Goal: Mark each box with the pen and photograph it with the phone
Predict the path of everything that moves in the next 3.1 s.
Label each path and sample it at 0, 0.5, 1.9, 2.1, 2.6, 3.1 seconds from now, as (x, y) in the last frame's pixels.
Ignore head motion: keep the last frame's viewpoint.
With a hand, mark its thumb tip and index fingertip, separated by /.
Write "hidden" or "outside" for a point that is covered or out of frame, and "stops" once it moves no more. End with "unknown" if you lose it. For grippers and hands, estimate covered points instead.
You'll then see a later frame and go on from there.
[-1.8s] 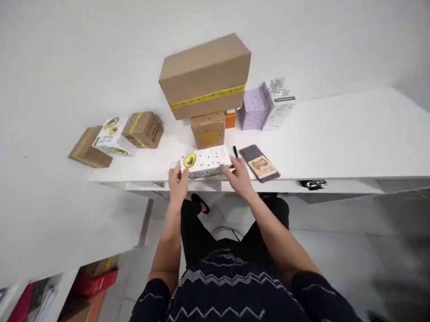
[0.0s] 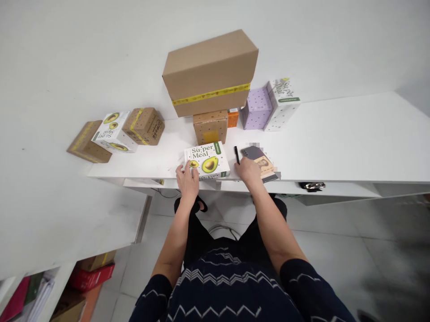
black pen: (237, 156) (239, 150) (229, 150) (243, 148) (228, 165) (225, 163)
left hand: (194, 168)/(189, 161) (213, 172)/(213, 168) stops
right hand: (237, 164)/(240, 164) (231, 150)/(230, 151) (231, 148)/(225, 153) (238, 150)/(239, 156) (233, 163)/(239, 162) (251, 167)/(264, 155)

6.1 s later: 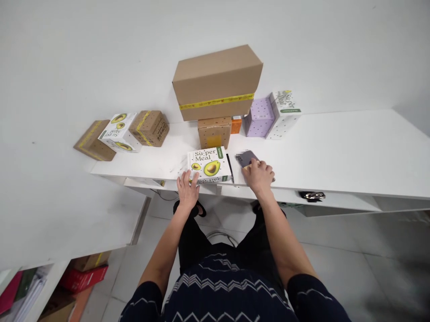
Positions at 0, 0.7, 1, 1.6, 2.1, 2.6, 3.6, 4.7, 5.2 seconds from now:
slim white Super Meal avocado box: (209, 165) (205, 171) (216, 174) (277, 134) (307, 114) stops
small brown box with yellow tape and shipping label: (150, 128) (150, 128) (150, 128) (150, 128) (150, 128) (149, 126) (166, 144) hidden (209, 161)
left hand: (196, 185)/(197, 173) (187, 189)/(189, 174) (193, 190)/(192, 172) (204, 180)/(200, 172) (197, 176)/(195, 169) (155, 134)/(136, 125) (173, 160)/(156, 148) unknown
right hand: (245, 168)/(253, 160) (224, 188)/(219, 167) (240, 196)/(239, 173) unknown

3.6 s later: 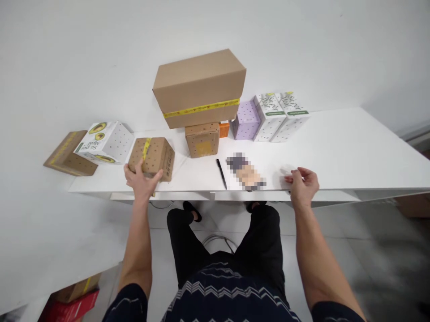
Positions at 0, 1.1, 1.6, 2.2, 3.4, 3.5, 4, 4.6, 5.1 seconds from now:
black pen: (221, 173) (226, 180) (229, 181) hidden (235, 181) (235, 178) (228, 180) (238, 182) (244, 168)
small brown box with yellow tape and shipping label: (152, 158) hidden (199, 172) (199, 170) (200, 176) (201, 174) (201, 167) (201, 178) (203, 174)
right hand: (294, 170)/(299, 170) (226, 179)/(226, 179) (225, 182)/(228, 178) unknown

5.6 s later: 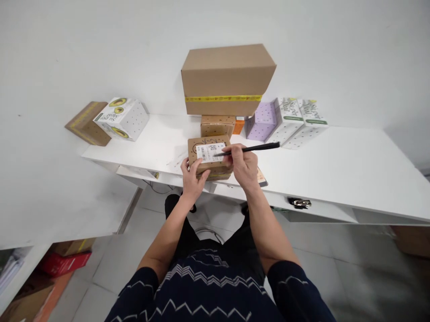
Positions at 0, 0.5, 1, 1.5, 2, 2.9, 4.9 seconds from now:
black pen: (249, 149) (228, 149) (225, 150) (225, 150) (258, 151) (232, 178) (232, 178)
smartphone with gray and tan case: (261, 177) (261, 177) (261, 177) (261, 177) (261, 177) (251, 168) (202, 193)
right hand: (234, 145)/(224, 153) (212, 153)/(213, 159) (210, 155)/(211, 162) (210, 155)/(212, 163) (245, 157)/(246, 164) (242, 176)/(254, 165) (214, 184)/(192, 184)

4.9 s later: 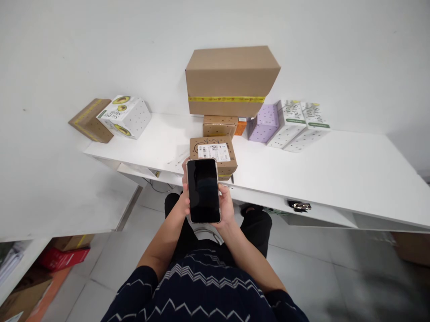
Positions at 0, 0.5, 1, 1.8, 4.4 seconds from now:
smartphone with gray and tan case: (204, 191) (203, 189) (226, 188) (249, 166) (253, 170)
small brown box with yellow tape and shipping label: (214, 156) (214, 156) (214, 156) (210, 158) (346, 131)
right hand: (215, 183)/(193, 183) (214, 183)/(193, 181) (239, 183)/(214, 175) (242, 171)/(250, 160) (290, 176)/(296, 173)

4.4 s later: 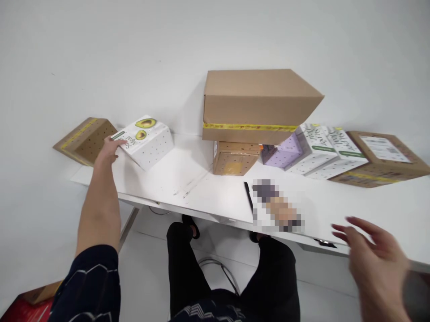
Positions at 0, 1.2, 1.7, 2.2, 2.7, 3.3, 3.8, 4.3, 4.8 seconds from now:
black pen: (249, 199) (244, 188) (241, 188) (303, 204) (244, 211) (264, 195) (264, 215) (273, 222) (277, 221)
large white Super Meal avocado box: hidden (245, 281) (236, 261) (231, 253) hidden (310, 313) (288, 276) (282, 257) (295, 275)
right hand: (339, 225)/(345, 220) (251, 208)/(247, 200) (251, 206)/(251, 207) (312, 222)/(312, 223) (255, 230)/(243, 222) (279, 210)/(273, 203) (269, 230)/(271, 219) (284, 231)/(275, 220) (280, 238)/(282, 225)

